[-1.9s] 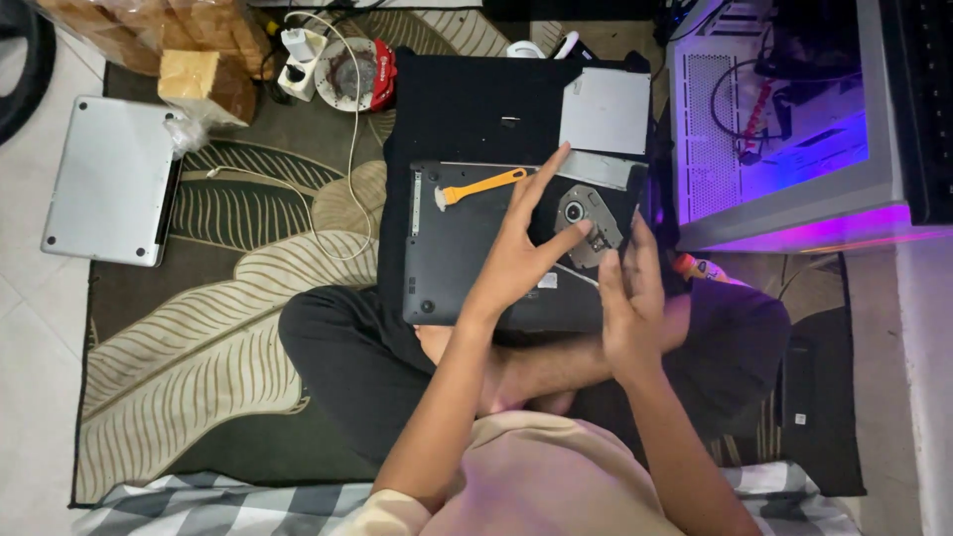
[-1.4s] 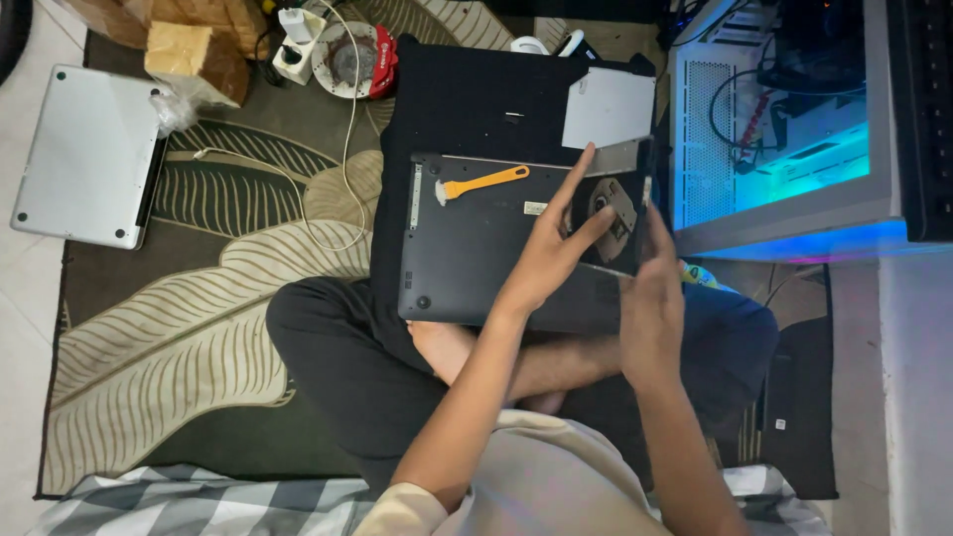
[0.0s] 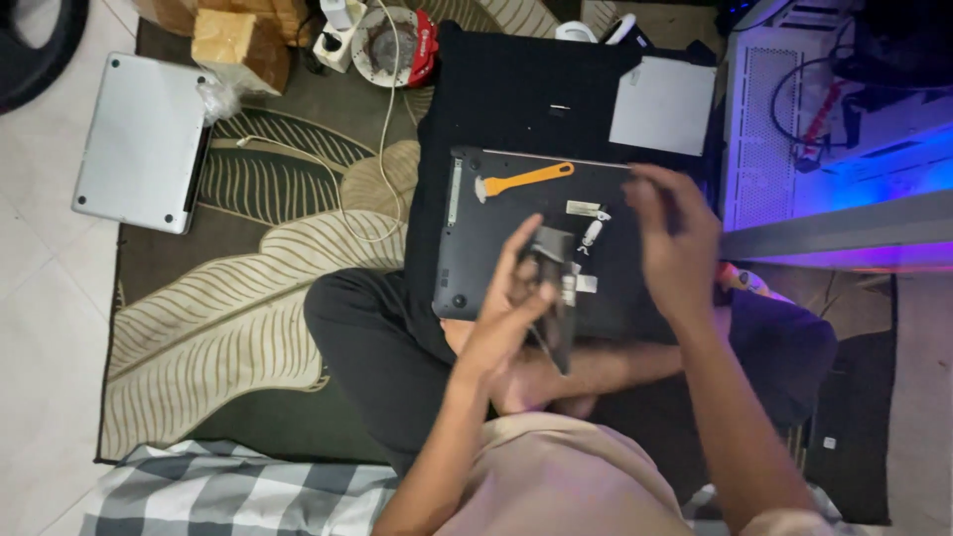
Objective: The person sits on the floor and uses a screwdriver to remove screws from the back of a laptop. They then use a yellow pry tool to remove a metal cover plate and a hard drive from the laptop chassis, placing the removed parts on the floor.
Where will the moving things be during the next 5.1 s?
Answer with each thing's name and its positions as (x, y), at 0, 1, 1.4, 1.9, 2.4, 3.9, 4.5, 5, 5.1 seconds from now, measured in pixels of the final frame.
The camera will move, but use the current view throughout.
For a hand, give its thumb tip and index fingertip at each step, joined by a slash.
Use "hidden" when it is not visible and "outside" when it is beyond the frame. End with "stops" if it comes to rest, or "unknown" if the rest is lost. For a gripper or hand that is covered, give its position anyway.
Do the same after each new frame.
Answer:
slim optical disc drive: (554, 295) (477, 249) (482, 255) (482, 254) (483, 254) (568, 291) (578, 281) (580, 265) (582, 266)
left hand: (554, 290)/(532, 219) (471, 235)/(498, 206) (491, 234)/(500, 192) (493, 234)/(500, 191) (487, 233)/(500, 191) (549, 270)/(551, 255) (576, 262)/(577, 253) (563, 263)/(558, 240) (565, 264)/(560, 242)
right hand: (639, 183)/(634, 170) (518, 121)/(519, 115) (658, 65)/(660, 66) (643, 63)/(645, 66) (639, 64)/(642, 70) (615, 305)/(611, 301) (608, 288)/(610, 264) (603, 312)/(604, 264) (605, 305)/(607, 263)

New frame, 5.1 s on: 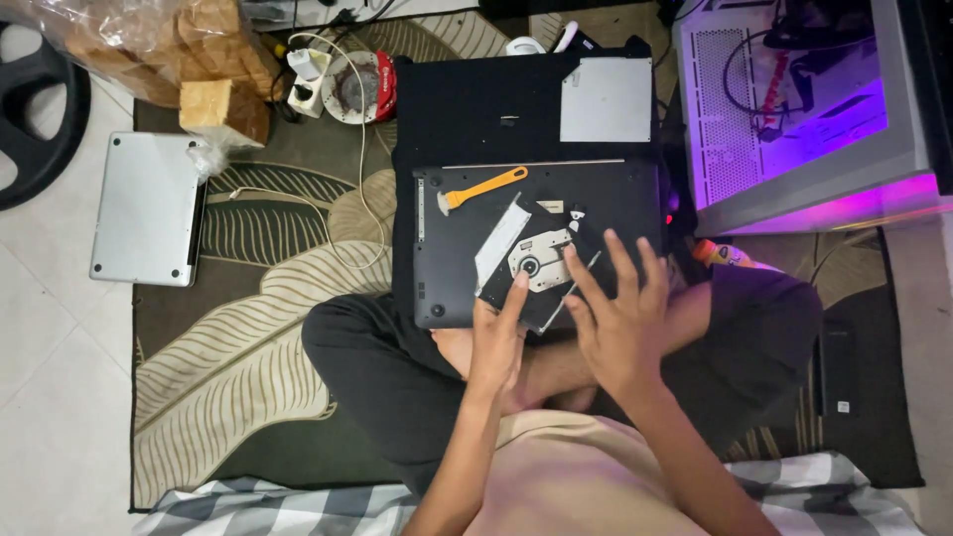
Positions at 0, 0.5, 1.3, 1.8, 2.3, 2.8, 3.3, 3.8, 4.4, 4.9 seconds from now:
slim optical disc drive: (539, 262) (532, 262) (539, 259) (542, 257) (544, 258) (541, 257) (540, 262) (548, 258) (555, 257) (556, 252)
left hand: (520, 263)/(516, 243) (517, 272)/(496, 241) (521, 270)/(505, 239) (522, 272)/(507, 242) (523, 270)/(500, 237) (519, 266)/(492, 236) (520, 275)/(494, 245) (525, 275)/(495, 245) (533, 268)/(513, 236) (533, 266)/(509, 233)
right hand: (567, 297)/(564, 256) (563, 291)/(562, 252) (562, 287)/(570, 244) (561, 287)/(571, 243) (564, 287)/(570, 246) (567, 287)/(568, 248) (562, 293)/(565, 255) (570, 287)/(575, 249) (549, 304)/(558, 263) (554, 299)/(560, 259)

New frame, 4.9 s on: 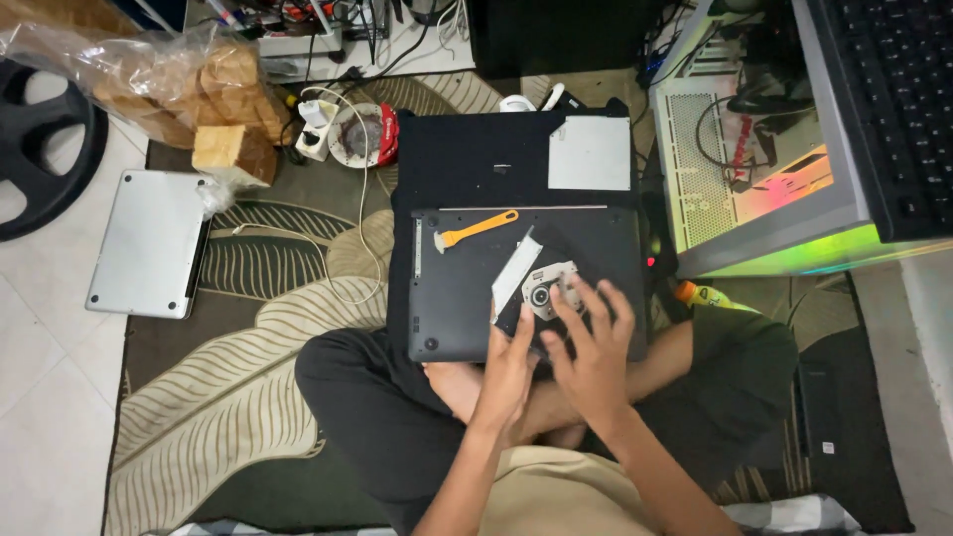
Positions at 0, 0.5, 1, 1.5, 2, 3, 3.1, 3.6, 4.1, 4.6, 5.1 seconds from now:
slim optical disc drive: (543, 287) (542, 287) (463, 284) (483, 291) (533, 250) (535, 242) (540, 250) (501, 238) (435, 309) (446, 309) (493, 292)
small orange-handled brush: (476, 228) (476, 228) (476, 228) (476, 228) (476, 228) (476, 228) (476, 228) (476, 228) (476, 228) (489, 207) (533, 308)
black and white screwdriver: (559, 253) (559, 253) (559, 253) (602, 245) (642, 245) (636, 243) (636, 244) (564, 272) (560, 271) (555, 271) (550, 271)
left hand: (523, 300)/(500, 270) (521, 307)/(502, 280) (468, 287)/(438, 267) (473, 283)/(461, 273) (525, 247)/(498, 219) (541, 259)/(498, 198) (512, 240)/(496, 204) (463, 248)/(457, 227) (437, 337)/(405, 307) (465, 315)/(419, 294) (462, 288)/(459, 278)
right hand: (542, 332)/(548, 294) (551, 323)/(552, 294) (582, 272)/(591, 284) (612, 249)/(596, 268) (653, 262)/(629, 265) (648, 256)/(649, 248) (647, 257)/(648, 247) (558, 278)/(564, 260) (515, 236)/(504, 210) (509, 215)/(517, 212) (551, 301)/(547, 296)

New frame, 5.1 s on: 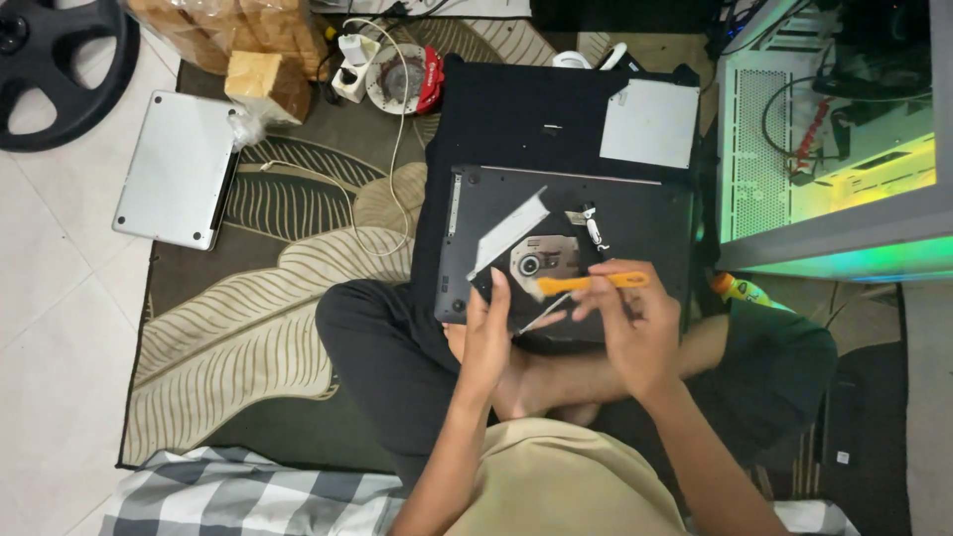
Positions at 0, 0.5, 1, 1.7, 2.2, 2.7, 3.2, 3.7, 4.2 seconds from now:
slim optical disc drive: (535, 261) (544, 261) (539, 281) (518, 255) (550, 232) (581, 259) (583, 270) (542, 273) (570, 316)
small orange-handled brush: (588, 283) (604, 276) (700, 236) (664, 297) (577, 327) (663, 271) (768, 231) (742, 315) (660, 308)
left hand: (505, 252)/(499, 242) (505, 275)/(503, 258) (513, 259)/(508, 231) (481, 258)/(480, 242) (516, 254)/(500, 225) (571, 290)/(565, 259) (548, 288)/(554, 286) (507, 279)/(511, 251) (540, 285)/(553, 257)
right hand: (599, 277)/(594, 271) (617, 277)/(609, 279) (736, 235)/(696, 230) (693, 285)/(646, 294) (576, 328)/(555, 326) (681, 286)/(659, 258) (795, 244)/(769, 223) (765, 276)/(713, 305) (618, 313)/(609, 248)

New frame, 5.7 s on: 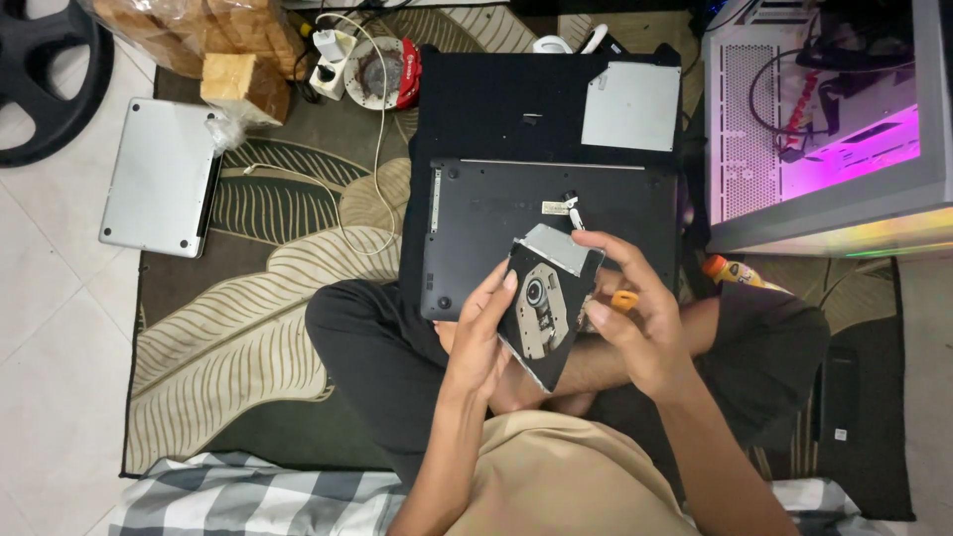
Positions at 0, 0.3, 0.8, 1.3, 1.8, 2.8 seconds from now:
slim optical disc drive: (546, 307) (546, 307) (476, 284) (453, 301) (481, 261) (480, 232)
small orange-handled brush: (622, 301) (621, 301) (563, 240) (502, 193) (508, 177) (508, 177)
black and white screwdriver: (576, 219) (576, 219) (592, 221) (603, 223) (610, 224) (447, 101)
left hand: (515, 273)/(527, 245) (514, 273)/(526, 245) (469, 310)/(447, 269) (414, 293)/(430, 278) (474, 243)/(447, 210) (444, 206)/(454, 198)
right hand: (598, 311)/(586, 240) (590, 308)/(584, 238) (558, 204)/(555, 218) (512, 164)/(533, 133) (582, 245)/(584, 214) (457, 120)/(446, 88)

